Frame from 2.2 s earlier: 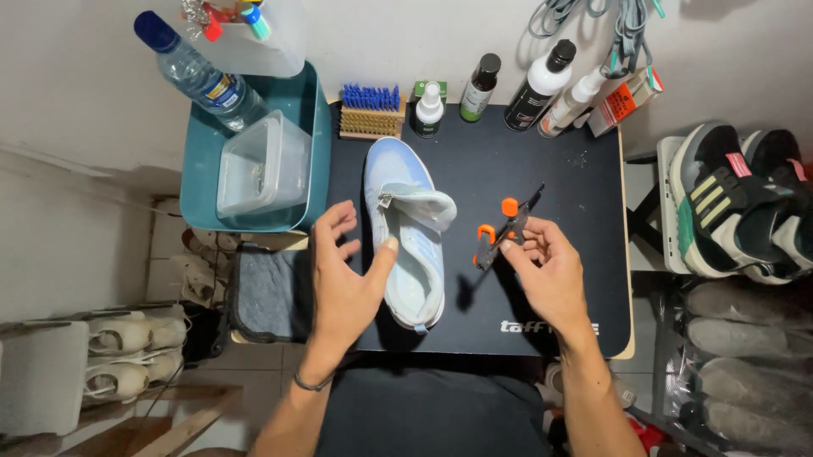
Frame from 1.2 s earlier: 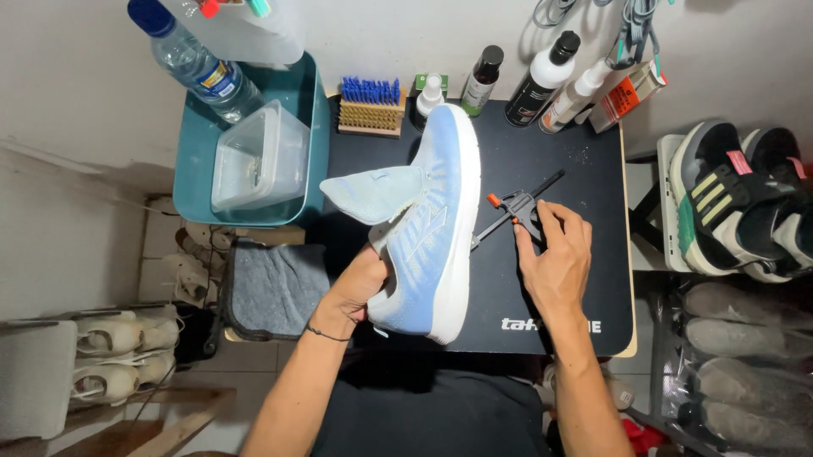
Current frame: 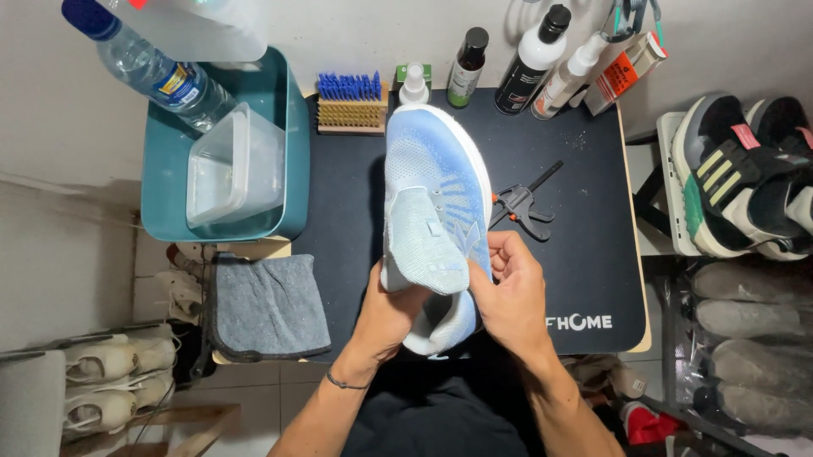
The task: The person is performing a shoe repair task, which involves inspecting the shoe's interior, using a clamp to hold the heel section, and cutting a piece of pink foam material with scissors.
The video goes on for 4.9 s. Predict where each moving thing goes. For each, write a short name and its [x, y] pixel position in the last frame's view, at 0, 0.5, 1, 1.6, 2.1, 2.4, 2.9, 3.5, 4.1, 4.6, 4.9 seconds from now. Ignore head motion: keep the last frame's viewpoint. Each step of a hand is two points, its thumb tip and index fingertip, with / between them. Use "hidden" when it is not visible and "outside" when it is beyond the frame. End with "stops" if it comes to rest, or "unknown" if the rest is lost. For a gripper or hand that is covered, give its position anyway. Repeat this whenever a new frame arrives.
light blue sneaker: [438, 228] [437, 231] [430, 228] [428, 230] [424, 230] [442, 229] [442, 222] [439, 230] [419, 227] [400, 218] [395, 212]
gray bar clamp with orange pads: [521, 203] [521, 203] [521, 203] [521, 203] [521, 203] [521, 203] [521, 203] [521, 203] [521, 203] [517, 209] [508, 232]
left hand: [454, 268]/[438, 233] [446, 277]/[435, 238] [444, 274]/[433, 246] [451, 269]/[440, 254] [446, 259]/[434, 257] [460, 277]/[447, 283] [447, 260]/[444, 234] [442, 259]/[434, 249] [436, 248]/[422, 232] [424, 235]/[397, 220] [428, 231]/[396, 220]
right hand: [454, 259]/[469, 243] [454, 257]/[467, 243] [446, 262]/[462, 239] [451, 262]/[463, 244] [484, 268]/[470, 252] [461, 269]/[476, 260] [448, 263]/[477, 225] [489, 202]/[510, 196] [531, 239]/[547, 214] [529, 224]/[542, 211] [538, 242]/[539, 227]

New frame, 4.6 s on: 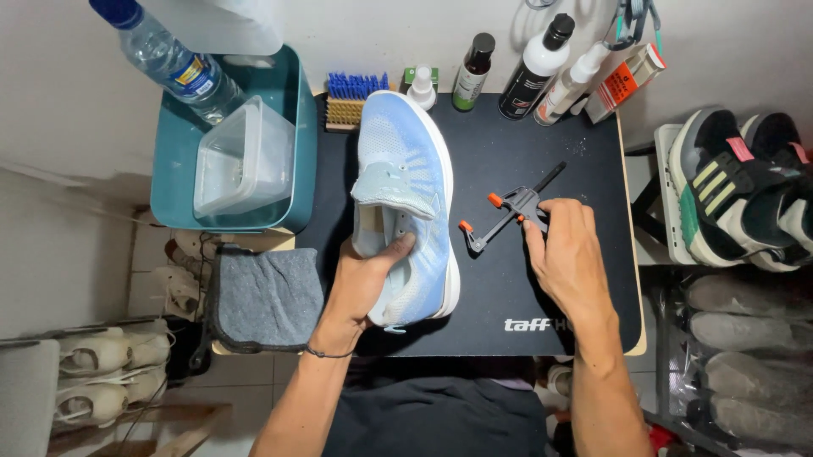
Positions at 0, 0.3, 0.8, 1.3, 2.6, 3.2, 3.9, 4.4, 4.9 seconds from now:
gray bar clamp with orange pads: [520, 207] [511, 227] [478, 237] [477, 244] [500, 245] [498, 239] [520, 202] stops
left hand: [429, 228]/[402, 216] [433, 224]/[401, 216] [415, 233]/[413, 213] [418, 217]/[416, 200] [397, 225]/[395, 213] [427, 246]/[421, 223] [429, 244]/[404, 209] [421, 249]/[406, 209] [433, 244]/[413, 208]
right hand: [530, 224]/[543, 212] [539, 240]/[540, 226] [501, 251]/[505, 236] [498, 253]/[507, 244] [507, 266]/[533, 261] [504, 260]/[528, 262] [518, 216]/[541, 214] [443, 273]/[456, 241] [449, 267]/[455, 250]

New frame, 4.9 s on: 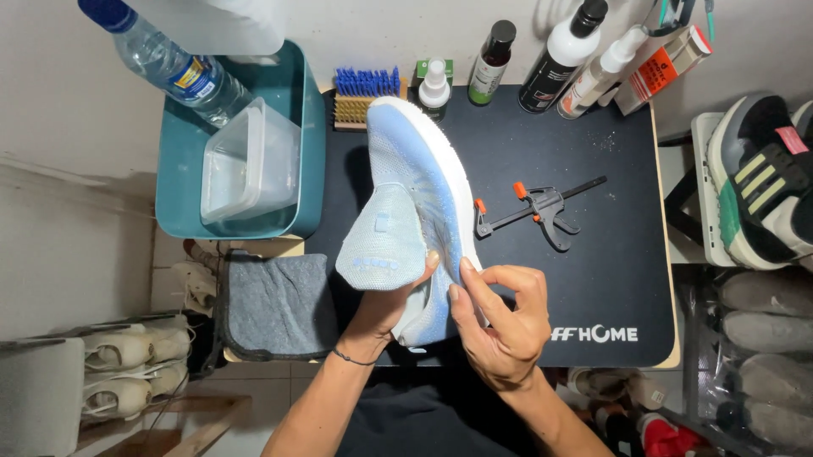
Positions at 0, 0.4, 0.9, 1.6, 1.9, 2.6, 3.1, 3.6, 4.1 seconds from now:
light blue sneaker: [419, 223] [422, 224] [425, 227] [429, 227] [431, 224] [460, 217] [450, 228] [457, 228] [481, 224]
left hand: [443, 253]/[422, 212] [450, 250]/[426, 211] [457, 245]/[427, 211] [461, 241]/[425, 211] [465, 239]/[424, 211] [419, 240]/[450, 212] [454, 250]/[448, 255] [445, 249]/[430, 268] [477, 281]/[446, 239]
right hand: [459, 282]/[466, 265] [461, 284]/[470, 268] [460, 278]/[481, 261] [457, 255]/[475, 245] [456, 254]/[476, 241] [480, 235]/[485, 224] [459, 243]/[461, 254] [449, 254]/[450, 223] [482, 243]/[461, 238]

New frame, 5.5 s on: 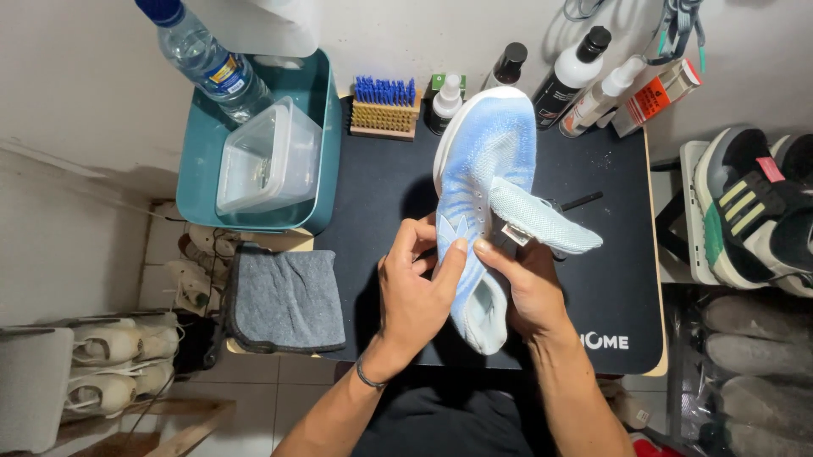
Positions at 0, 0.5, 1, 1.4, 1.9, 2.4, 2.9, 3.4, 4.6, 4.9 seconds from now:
light blue sneaker: [484, 216] [482, 215] [469, 217] [474, 221] [464, 223] [479, 215] [490, 211] [529, 210] [536, 201] [532, 201]
left hand: [465, 245]/[447, 243] [457, 238]/[448, 236] [460, 251]/[426, 242] [475, 261]/[435, 243] [455, 250]/[424, 236] [467, 253]/[449, 232] [477, 247]/[458, 233] [497, 264]/[503, 229] [525, 311]/[509, 233] [525, 311]/[501, 235]
right hand: [468, 234]/[470, 214] [473, 246]/[485, 197] [488, 246]/[473, 217] [473, 248]/[466, 227] [465, 246]/[461, 221] [466, 240]/[472, 215] [468, 233]/[490, 198] [514, 227]/[498, 217] [530, 213]/[501, 200] [524, 214]/[498, 205]

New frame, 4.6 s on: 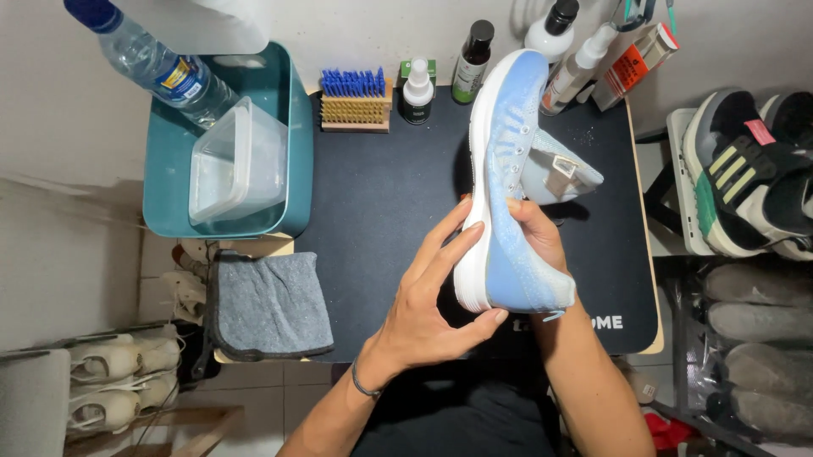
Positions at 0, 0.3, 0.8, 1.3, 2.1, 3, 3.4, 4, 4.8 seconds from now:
light blue sneaker: [508, 190] [504, 191] [498, 192] [494, 194] [489, 191] [494, 192] [482, 192] [461, 188] [434, 203]
left hand: [502, 306]/[478, 227] [502, 306]/[471, 229] [496, 312]/[460, 226] [483, 323]/[450, 225] [492, 319]/[439, 225] [471, 298]/[439, 218] [457, 280]/[454, 230] [463, 288]/[449, 240] [434, 246]/[392, 196]
right hand: [505, 202]/[475, 191] [499, 204]/[472, 197] [494, 206]/[473, 207] [488, 209]/[474, 228] [474, 207]/[478, 211] [480, 213]/[482, 209] [476, 211]/[475, 175] [440, 270]/[466, 181] [484, 247]/[481, 207]

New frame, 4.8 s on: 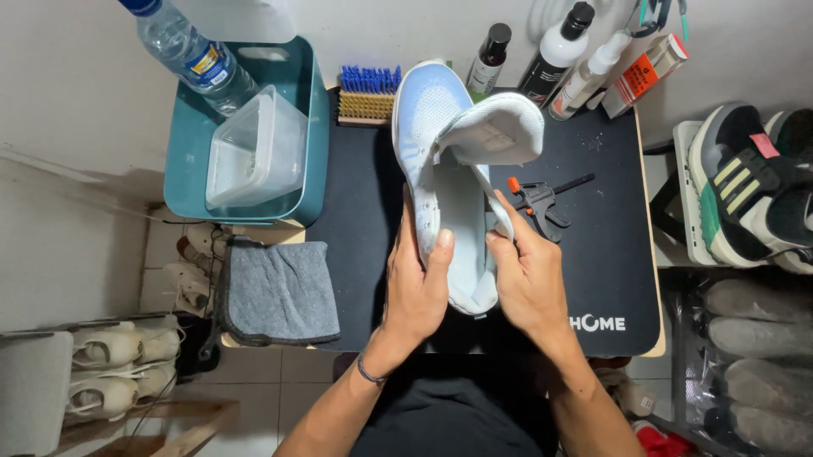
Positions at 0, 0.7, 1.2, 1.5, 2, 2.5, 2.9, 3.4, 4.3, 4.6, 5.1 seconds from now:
light blue sneaker: [451, 190] [459, 199] [458, 210] [454, 226] [436, 240] [440, 245] [449, 235] [451, 223] [459, 226] stops
gray bar clamp with orange pads: [539, 201] [539, 201] [539, 201] [539, 201] [539, 201] [541, 199] [554, 180] [569, 158] [551, 157] [551, 157] hidden
left hand: [452, 227]/[410, 182] [416, 242]/[410, 216] [449, 250]/[444, 211] [467, 263]/[456, 228] [444, 283]/[433, 300] [465, 300]/[466, 262] [482, 277]/[458, 265] [499, 264]/[490, 252] [380, 192]/[375, 210] [375, 157]/[370, 156] outside
right hand: [496, 236]/[495, 198] [509, 217]/[494, 218] [510, 216]/[488, 204] [576, 231]/[500, 189] [505, 256]/[482, 211] [530, 236]/[545, 212] [555, 197]/[575, 199] [579, 172]/[583, 193] [607, 162]/[602, 158] [493, 173]/[491, 170] [355, 110]/[350, 91]

